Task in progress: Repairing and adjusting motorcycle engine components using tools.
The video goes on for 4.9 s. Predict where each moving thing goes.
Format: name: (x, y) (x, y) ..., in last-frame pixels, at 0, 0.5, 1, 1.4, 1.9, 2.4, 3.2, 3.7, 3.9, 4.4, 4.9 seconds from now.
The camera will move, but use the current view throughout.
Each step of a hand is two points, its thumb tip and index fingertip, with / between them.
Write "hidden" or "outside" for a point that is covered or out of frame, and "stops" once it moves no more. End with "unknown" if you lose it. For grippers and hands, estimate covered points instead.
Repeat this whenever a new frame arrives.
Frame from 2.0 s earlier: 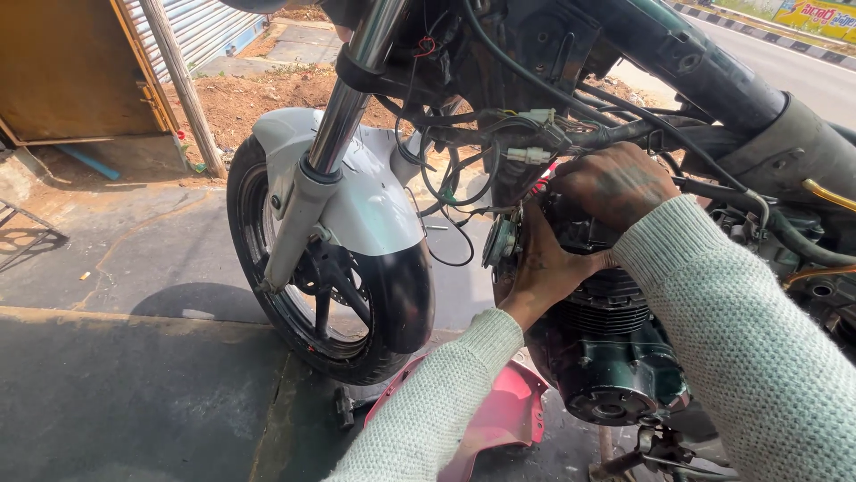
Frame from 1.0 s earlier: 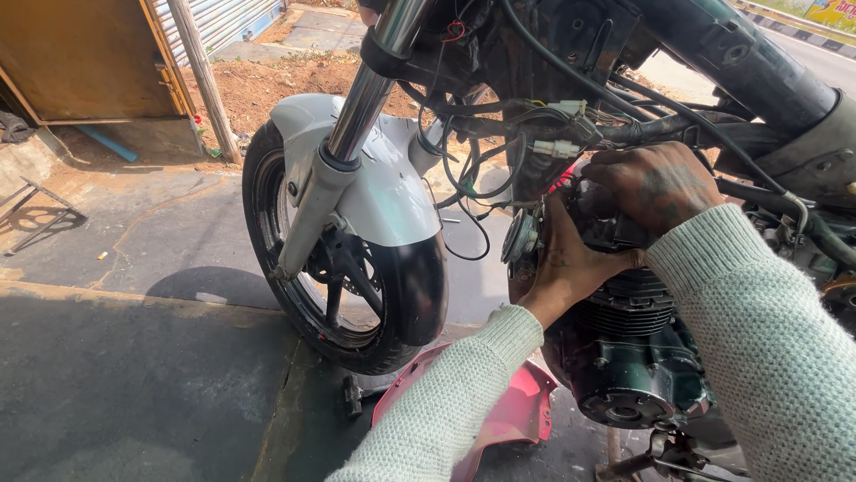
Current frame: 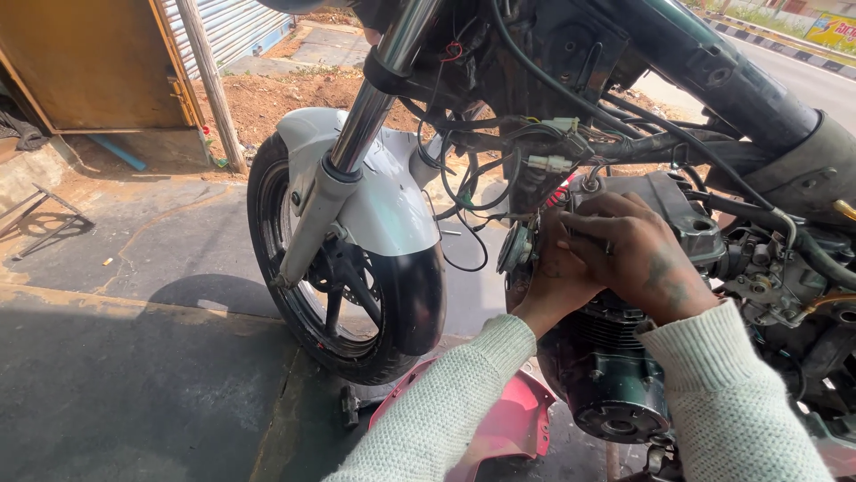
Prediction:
L-shaped metal hex key: (591, 181) (595, 196) (597, 202) (595, 195) (596, 195) (584, 194) (586, 195) (588, 203) (606, 199) (633, 193) (661, 187)
left hand: (627, 263)/(575, 216) (616, 260)/(568, 207) (654, 279)/(569, 205) (659, 283)/(570, 206) (660, 282)/(570, 205) (656, 281)/(574, 210) (656, 283)/(576, 210) (595, 282)/(581, 238) (599, 281)/(585, 233) (628, 274)/(594, 218) (663, 268)/(592, 198)
right hand: (568, 257)/(564, 225) (596, 219)/(606, 216) (630, 211)/(627, 198) (639, 217)/(630, 205) (640, 223)/(621, 200) (620, 207)/(601, 192) (626, 227)/(587, 198) (576, 252)/(572, 226) (575, 244)/(573, 225) (564, 219)/(577, 213) (674, 198)/(695, 161)

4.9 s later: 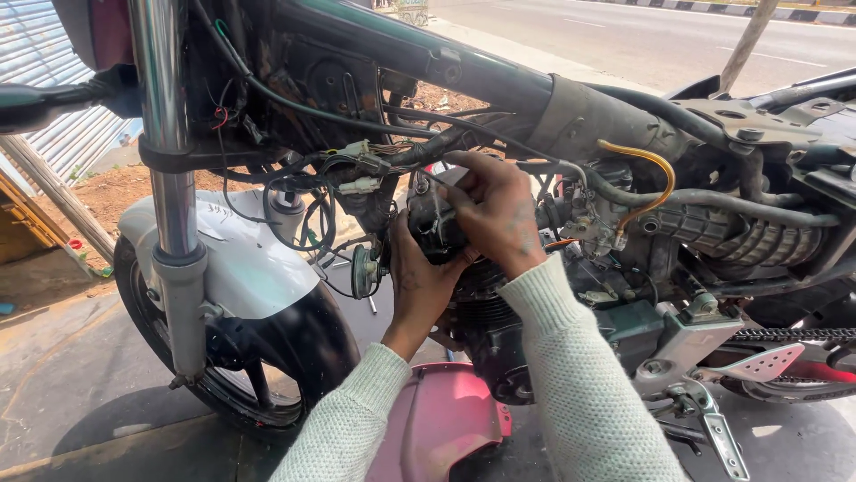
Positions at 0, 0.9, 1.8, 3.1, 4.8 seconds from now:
L-shaped metal hex key: (437, 182) (431, 189) (430, 197) (443, 220) hidden
left hand: (475, 248)/(401, 207) (403, 220)/(405, 223) (393, 207)/(398, 183) (389, 212)/(402, 180) (388, 164)/(385, 160)
right hand: (451, 188)/(452, 152) (453, 202)/(454, 191) (450, 205)/(450, 195) (464, 218)/(462, 210) unknown

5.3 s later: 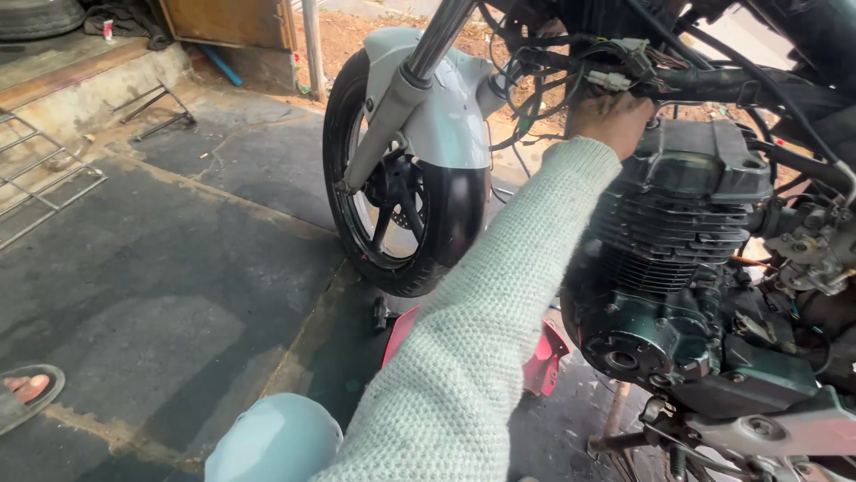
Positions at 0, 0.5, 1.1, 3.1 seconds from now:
left hand: (638, 111)/(642, 107) (645, 146)/(656, 133) (644, 148)/(672, 132) (637, 208)/(625, 207)

